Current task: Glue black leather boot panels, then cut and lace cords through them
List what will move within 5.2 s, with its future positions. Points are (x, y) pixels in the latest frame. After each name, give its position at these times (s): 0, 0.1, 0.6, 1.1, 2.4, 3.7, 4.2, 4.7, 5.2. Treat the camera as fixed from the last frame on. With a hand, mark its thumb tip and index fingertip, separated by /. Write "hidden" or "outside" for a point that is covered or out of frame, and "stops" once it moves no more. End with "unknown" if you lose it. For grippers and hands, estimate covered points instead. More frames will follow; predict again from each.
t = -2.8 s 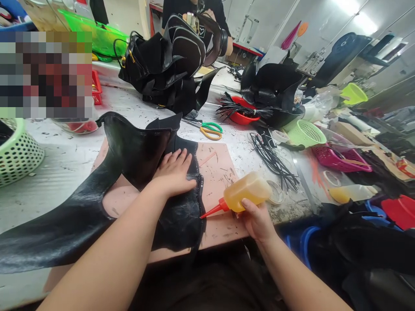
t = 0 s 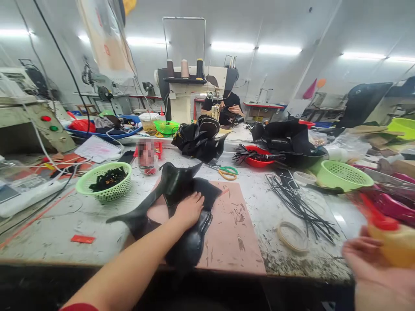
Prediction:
glue squeeze bottle with red nozzle: (396, 240) (339, 234) (298, 226) (309, 236) (277, 226) (251, 183) (249, 186) stops
black leather boot panel: (178, 203) (169, 213) (152, 227) (154, 226) (177, 209) (176, 203) stops
left hand: (199, 207)/(205, 201) (181, 219)/(195, 221) (188, 233)/(182, 217) (148, 256)/(154, 266) (199, 228)/(208, 222) (203, 215)/(213, 204) stops
right hand: (381, 251)/(375, 243) (343, 226)/(335, 217) (304, 223)/(285, 212) (324, 241)/(295, 223) (281, 227)/(270, 220) (247, 181)/(250, 182) (243, 184)/(246, 185) (242, 186)/(243, 185) (241, 187)/(243, 187)

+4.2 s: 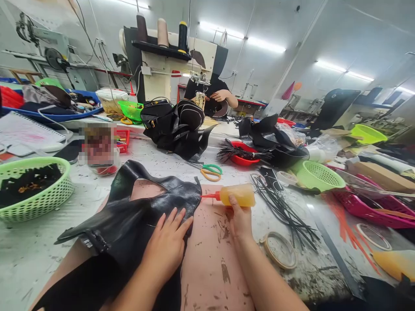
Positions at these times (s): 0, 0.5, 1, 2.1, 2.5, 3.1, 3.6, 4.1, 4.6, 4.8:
glue squeeze bottle with red nozzle: (236, 196) (234, 196) (234, 197) (232, 203) (232, 205) (231, 208) (234, 219) (236, 229) (235, 227) (234, 235)
left hand: (175, 239)/(191, 219) (177, 238)/(192, 219) (177, 237)/(193, 220) (174, 235)/(185, 223) (174, 236)/(185, 224) (175, 236)/(186, 225) (175, 236)/(186, 223) (177, 252)/(185, 228) stops
right hand: (230, 195)/(232, 193) (228, 196)/(229, 194) (227, 198)/(229, 196) (224, 205)/(229, 200) (224, 208)/(228, 203) (224, 212)/(228, 205) (225, 223)/(230, 216) (226, 234)/(232, 223) (226, 233)/(233, 220) (225, 239)/(230, 227)

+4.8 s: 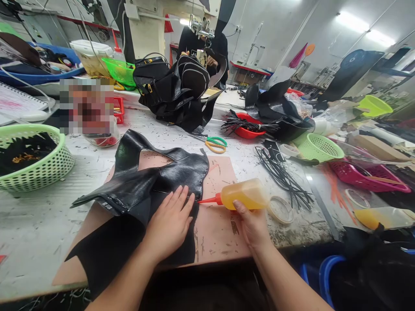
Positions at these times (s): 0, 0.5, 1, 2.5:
glue squeeze bottle with red nozzle: (243, 196) (243, 200) (244, 207) (250, 246)
left hand: (187, 214)/(193, 196) (182, 216)/(191, 211) (184, 218)/(190, 215) unknown
right hand: (235, 199)/(237, 190) (235, 204)/(236, 195) (236, 212)/(237, 201) (243, 257)/(243, 239)

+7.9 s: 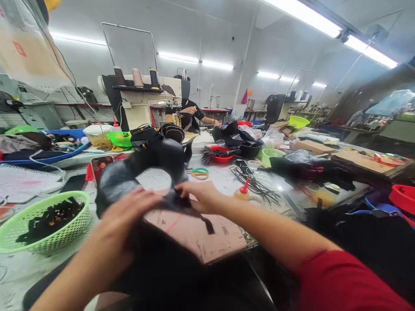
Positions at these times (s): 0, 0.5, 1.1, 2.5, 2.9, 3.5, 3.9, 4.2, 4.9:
glue squeeze bottle with red nozzle: (242, 195) (242, 195) (242, 195) (241, 192) (241, 187) (239, 187) (226, 180) (219, 179) (217, 180)
black leather boot panel: (143, 194) (161, 224) (156, 227) (162, 227) stops
right hand: (190, 203)/(178, 198) (214, 199)/(210, 199) (206, 207)/(198, 195) (228, 205)/(220, 203) (242, 194)/(234, 190) (246, 182)/(241, 184) (229, 183)/(230, 183) (220, 183)/(224, 182) (218, 184)/(223, 183)

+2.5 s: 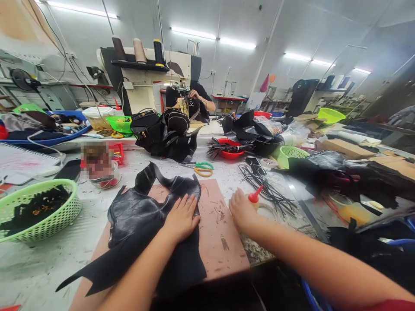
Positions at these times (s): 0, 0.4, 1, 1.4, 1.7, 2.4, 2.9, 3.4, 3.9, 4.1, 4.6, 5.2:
glue squeeze bottle with red nozzle: (250, 203) (250, 197) (248, 197) (232, 186) (222, 183) (220, 183) (220, 183) (217, 185) (217, 189) (218, 190) (220, 195) (224, 205)
left hand: (197, 216)/(198, 201) (196, 217)/(195, 201) (197, 228)/(196, 208) (198, 232)/(193, 208) (197, 235)/(193, 209) (196, 236)/(194, 209) (198, 235)/(194, 209) (200, 234)/(194, 209) (200, 234)/(194, 209) (200, 234)/(194, 209) (200, 234)/(194, 208) (195, 253)/(194, 207)
right hand: (231, 212)/(222, 208) (250, 202)/(240, 195) (257, 190)/(250, 189) (235, 188)/(236, 186) (224, 185)/(229, 184) (222, 185)/(227, 184) (221, 187)/(226, 185) (220, 188)/(224, 188) (220, 193)/(225, 190) (221, 194)/(227, 189) (222, 199)/(227, 195) (227, 210)/(232, 205)

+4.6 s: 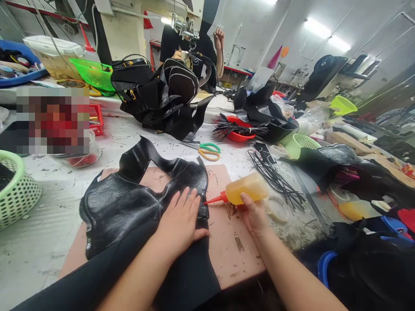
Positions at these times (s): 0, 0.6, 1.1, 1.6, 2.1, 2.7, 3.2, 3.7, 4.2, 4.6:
glue squeeze bottle with red nozzle: (246, 190) (251, 203) (254, 217) (260, 238) (273, 259) (277, 231) (248, 193) (246, 193) (254, 211) (260, 231)
left hand: (208, 230)/(199, 198) (203, 253)/(199, 197) (203, 267)/(201, 197) (205, 266)/(201, 196) (207, 264)/(203, 196) (205, 266)/(202, 196) (204, 267)/(201, 198) (203, 268)/(201, 197) (203, 267)/(200, 197) (206, 265)/(201, 196)
right hand: (241, 193)/(243, 186) (247, 207)/(249, 199) (251, 223)/(251, 214) (258, 246)/(257, 232) (271, 268)/(268, 251) (279, 240)/(269, 224) (244, 196)/(244, 189) (240, 197)/(243, 187) (250, 216)/(249, 207) (256, 238)/(256, 222)

